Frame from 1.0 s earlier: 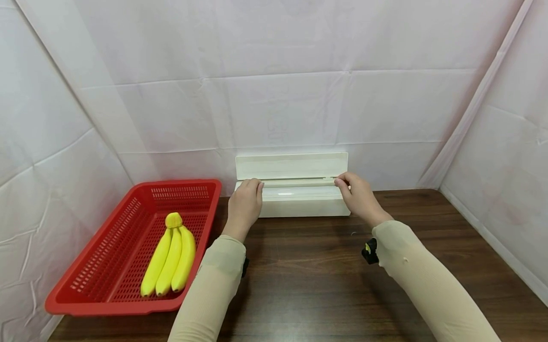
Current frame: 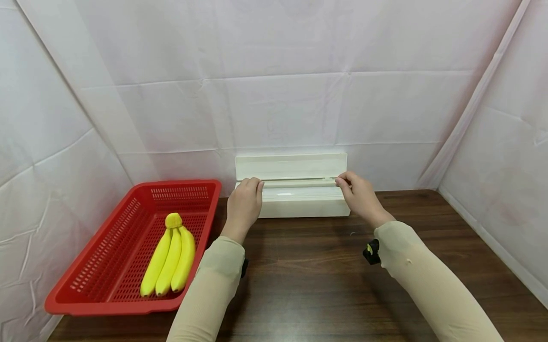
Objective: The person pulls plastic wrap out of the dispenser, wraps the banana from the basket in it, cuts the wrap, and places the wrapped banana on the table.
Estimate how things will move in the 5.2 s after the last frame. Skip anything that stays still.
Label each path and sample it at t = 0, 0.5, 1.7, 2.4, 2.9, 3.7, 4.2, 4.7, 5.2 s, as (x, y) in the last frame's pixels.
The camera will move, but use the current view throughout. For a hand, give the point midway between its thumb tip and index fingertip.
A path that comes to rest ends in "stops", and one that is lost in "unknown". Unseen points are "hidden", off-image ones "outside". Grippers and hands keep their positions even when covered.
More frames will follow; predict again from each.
clear plastic wrap: (297, 189) (297, 190) (298, 191) (298, 194) (297, 196) (298, 200) (297, 205) (296, 209) (296, 212)
left hand: (265, 184) (264, 185) (264, 188) (265, 193) (264, 197) (264, 207) (265, 216) (265, 224) (266, 228)
right hand: (336, 181) (337, 181) (339, 185) (340, 189) (340, 193) (341, 199) (342, 206) (341, 213) (340, 217)

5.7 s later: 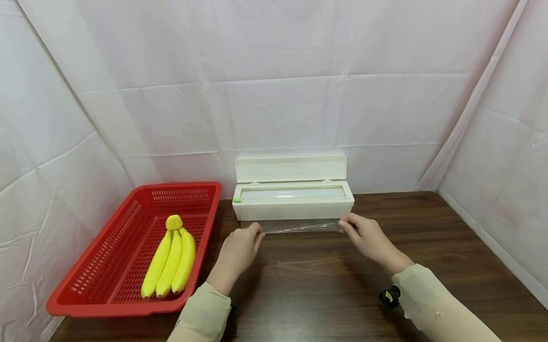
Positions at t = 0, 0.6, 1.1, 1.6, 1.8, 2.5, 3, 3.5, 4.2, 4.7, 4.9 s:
clear plastic wrap: (296, 216) (296, 219) (296, 221) (296, 222) (297, 222) (296, 224) (296, 226) (297, 228) (296, 229) stops
left hand: (266, 231) (268, 235) (266, 240) (266, 243) (266, 244) (266, 248) (265, 249) (265, 252) (265, 256) (264, 260) (264, 262)
right hand: (339, 224) (340, 227) (339, 230) (339, 233) (339, 234) (340, 238) (340, 239) (341, 242) (341, 245) (340, 248) (341, 251)

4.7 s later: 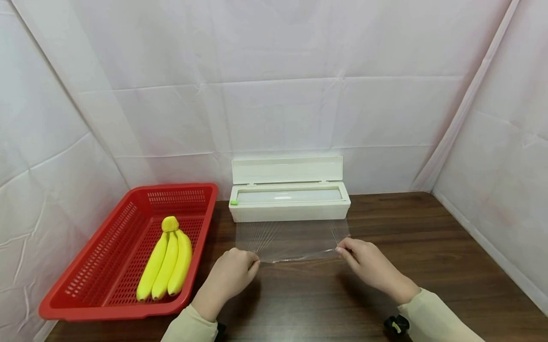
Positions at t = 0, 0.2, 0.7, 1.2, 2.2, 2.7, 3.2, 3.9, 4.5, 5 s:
clear plastic wrap: (293, 234) (293, 234) (293, 237) (293, 239) (293, 243) (293, 245) (293, 246) stops
left hand: (261, 261) (261, 263) (260, 267) (260, 272) (257, 279) (256, 284) (256, 288) (253, 292) (253, 296) (254, 301)
right hand: (337, 249) (337, 251) (336, 255) (337, 258) (336, 266) (336, 270) (334, 274) (336, 279) (337, 284) (337, 288)

